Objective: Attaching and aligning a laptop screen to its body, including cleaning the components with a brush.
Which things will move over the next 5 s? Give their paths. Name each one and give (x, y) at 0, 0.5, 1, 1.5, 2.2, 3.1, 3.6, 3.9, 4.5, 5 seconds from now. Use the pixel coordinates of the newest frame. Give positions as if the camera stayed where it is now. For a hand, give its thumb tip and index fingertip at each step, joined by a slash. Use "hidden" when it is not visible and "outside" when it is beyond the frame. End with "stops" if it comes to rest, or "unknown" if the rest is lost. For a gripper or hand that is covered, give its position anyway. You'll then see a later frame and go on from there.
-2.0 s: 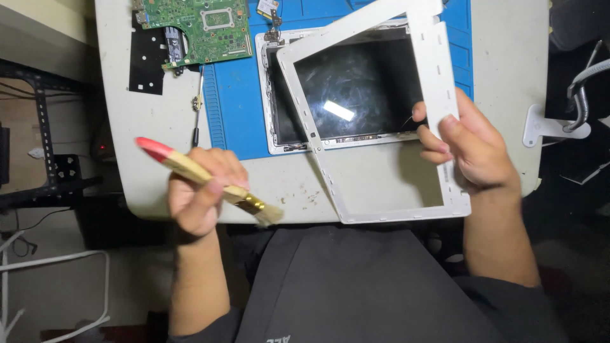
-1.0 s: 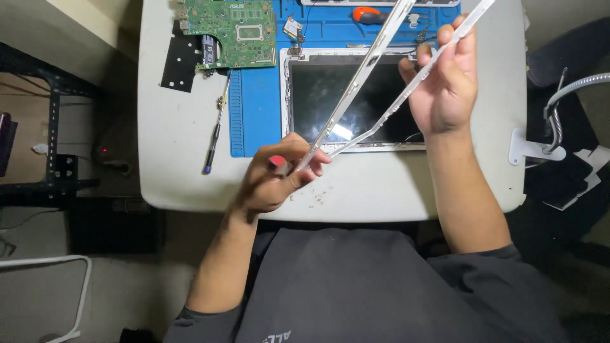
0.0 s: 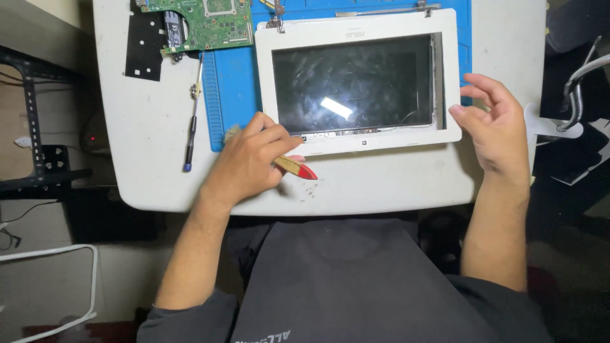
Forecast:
wooden brush with red tip: (274, 158) (279, 163) (274, 159) (272, 152) (275, 147) (314, 52) outside outside stops
white screen bezel: (357, 83) (355, 92) (353, 82) (353, 78) (353, 78) (354, 83) (355, 82) (358, 80) (354, 81) (366, 64)
laptop screen in white lid with hinges: (349, 78) (349, 78) (349, 78) (349, 78) (349, 78) (349, 78) (349, 78) (349, 78) (353, 81) (365, 66)
left hand: (272, 159)/(297, 144) (277, 164)/(303, 146) (295, 150)/(303, 141) (292, 143)/(304, 132) (302, 150)/(297, 119) (309, 65)/(338, 33) outside (366, 17)/outside (281, 71)/(254, 57) (268, 56)/(253, 21)
right hand: (453, 109)/(466, 77) (445, 114)/(455, 85) (445, 106)/(452, 80) (441, 97)/(450, 74) (429, 100)/(443, 76) (429, 94)/(451, 79) (442, 92)/(452, 89) (445, 91)/(457, 82) (427, 65)/(458, 49) (478, 35)/(476, 17)

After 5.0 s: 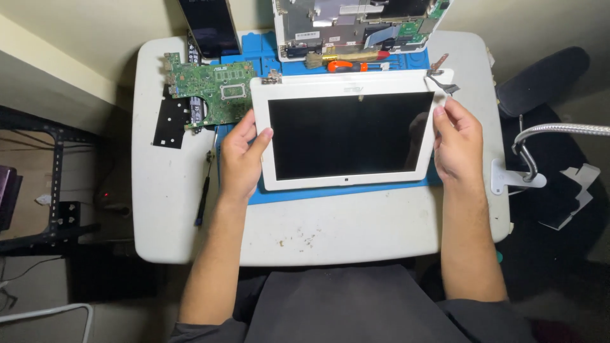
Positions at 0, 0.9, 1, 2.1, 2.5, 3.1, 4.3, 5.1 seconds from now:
white screen bezel: (350, 133) (353, 127) (353, 127) (354, 130) (353, 125) (349, 126) (348, 118) (352, 119)
laptop screen in white lid with hinges: (350, 133) (354, 127) (355, 127) (351, 131) (350, 126) (346, 128) (345, 120) (352, 120)
left hand: (270, 130)/(259, 105) (246, 132)/(251, 112) (241, 129)/(250, 113) (244, 131)/(248, 122) (243, 122)/(247, 115) (241, 119)/(245, 112) (231, 121)/(245, 102) (263, 117)/(258, 106)
right hand: (436, 110)/(433, 97) (455, 109)/(455, 97) (457, 107)/(459, 97) (472, 106)/(463, 101) (500, 107)/(452, 86) (469, 110)/(450, 97) (440, 112)/(453, 80) (440, 105)/(452, 75)

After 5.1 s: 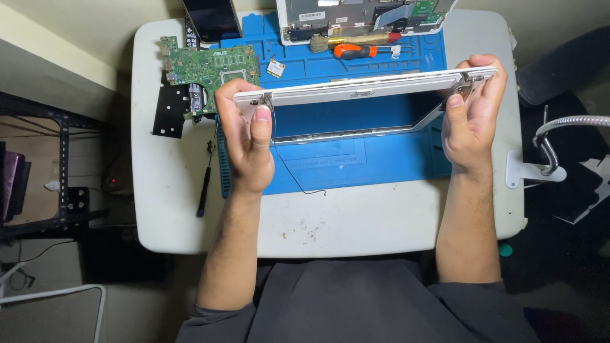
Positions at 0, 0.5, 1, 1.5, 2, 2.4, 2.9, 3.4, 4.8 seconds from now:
white screen bezel: (358, 111) (359, 107) (357, 114) (358, 114) (361, 115) (360, 135) (361, 158) (358, 153) (355, 113)
laptop screen in white lid with hinges: (358, 111) (359, 107) (357, 114) (358, 114) (361, 115) (360, 135) (362, 155) (358, 151) (355, 113)
small white plastic hinge cover: (396, 51) (396, 51) (396, 51) (396, 51) (396, 51) (396, 51) (396, 51) hidden (422, 150)
left hand: (261, 109)/(257, 96) (267, 116)/(251, 83) (267, 118)/(245, 86) (265, 121)/(242, 89) (266, 123)/(251, 94) (226, 142)/(240, 87) (386, 69)/(396, 65) (398, 53)/(407, 51) (412, 155)/(402, 138)
right hand: (456, 95)/(471, 61) (458, 91)/(474, 54) (448, 119)/(461, 127) (430, 103)/(437, 108) (493, 114)/(509, 86) (481, 124)/(463, 112) (467, 136)/(466, 127) (473, 132)/(463, 125) (473, 90)/(459, 76)

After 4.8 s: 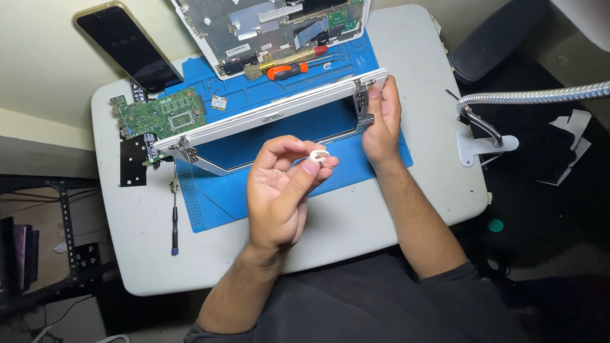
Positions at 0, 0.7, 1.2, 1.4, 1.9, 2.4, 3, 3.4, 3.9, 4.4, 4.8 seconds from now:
white screen bezel: (276, 131) (275, 124) (275, 126) (275, 124) (273, 122) (274, 124) (279, 135) (293, 172) (281, 128) (277, 130) (274, 131)
laptop screen in white lid with hinges: (276, 131) (275, 124) (275, 126) (275, 124) (273, 122) (274, 124) (279, 135) (293, 172) (281, 128) (277, 130) (274, 131)
small white plastic hinge cover: (319, 157) (317, 166) (335, 186) (335, 183) (327, 178) (331, 177) (74, 87) (262, 74) (212, 96) (190, 74) (335, 140)
left hand: (314, 163)/(305, 148) (313, 172)/(296, 159) (338, 201)/(313, 196) (337, 197)/(314, 189) (326, 188)/(303, 180) (334, 191)/(311, 191) (77, 94)/(69, 83) (266, 78)/(267, 73) (214, 97)/(202, 86) (192, 77)/(175, 62) (328, 152)/(333, 148)
right hand: (376, 87)/(362, 76) (369, 70)/(355, 67) (372, 74)/(356, 73) (371, 73)/(355, 68) (370, 72)/(354, 65) (370, 75)/(355, 72) (380, 96)/(367, 86) (371, 137)/(379, 129) (372, 84)/(359, 76) (374, 82)/(360, 77) (376, 92)/(364, 81)

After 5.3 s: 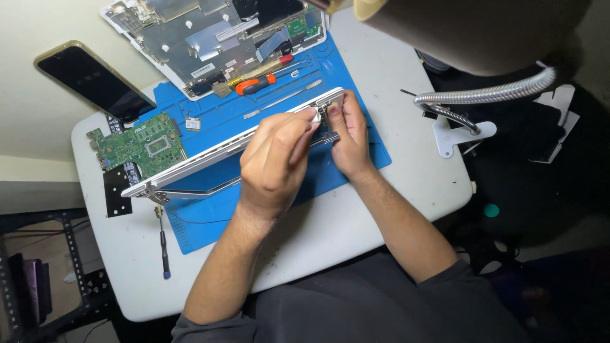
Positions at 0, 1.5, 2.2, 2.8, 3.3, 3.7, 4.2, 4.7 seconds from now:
left hand: (314, 122)/(315, 124) (311, 124)/(306, 126) (316, 123)/(319, 126) (320, 132)/(322, 137) (318, 131)/(321, 139) (316, 127)/(317, 142) (318, 124)/(317, 144) (316, 124)/(311, 144)
right hand: (335, 102)/(324, 106) (300, 115)/(325, 102) (304, 123)/(326, 108) (300, 121)/(327, 110) (303, 122)/(328, 111) (303, 122)/(328, 112) (306, 120)/(329, 112) (309, 118)/(328, 110)

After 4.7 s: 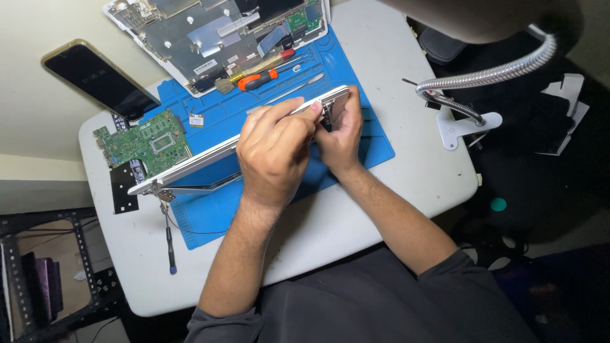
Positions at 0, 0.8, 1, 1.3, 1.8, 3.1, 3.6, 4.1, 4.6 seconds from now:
white screen bezel: (238, 154) (241, 167) (243, 168) (241, 165) (242, 167) (258, 177) (261, 178) (266, 178) (269, 178)
laptop screen in white lid with hinges: (238, 154) (241, 167) (243, 168) (241, 165) (242, 167) (258, 177) (261, 178) (266, 176) (269, 176)
small white plastic hinge cover: (317, 105) (320, 126) (321, 125) (317, 121) (320, 127) (87, 191) hidden hidden hidden
left hand: (315, 113)/(311, 134) (325, 139)/(320, 150) (322, 143)/(317, 158) (320, 139)/(315, 153) (327, 144)/(319, 157) (89, 208)/outside (236, 108)/(250, 97) (294, 71)/(299, 69) (295, 68)/(302, 66)
right hand: (310, 110)/(329, 102) (330, 131)/(332, 112) (334, 132)/(332, 113) (329, 126)/(334, 110) (334, 136)/(335, 116) (347, 135)/(342, 120) (351, 132)/(348, 121) (357, 132)/(353, 121) (358, 132)/(354, 121)

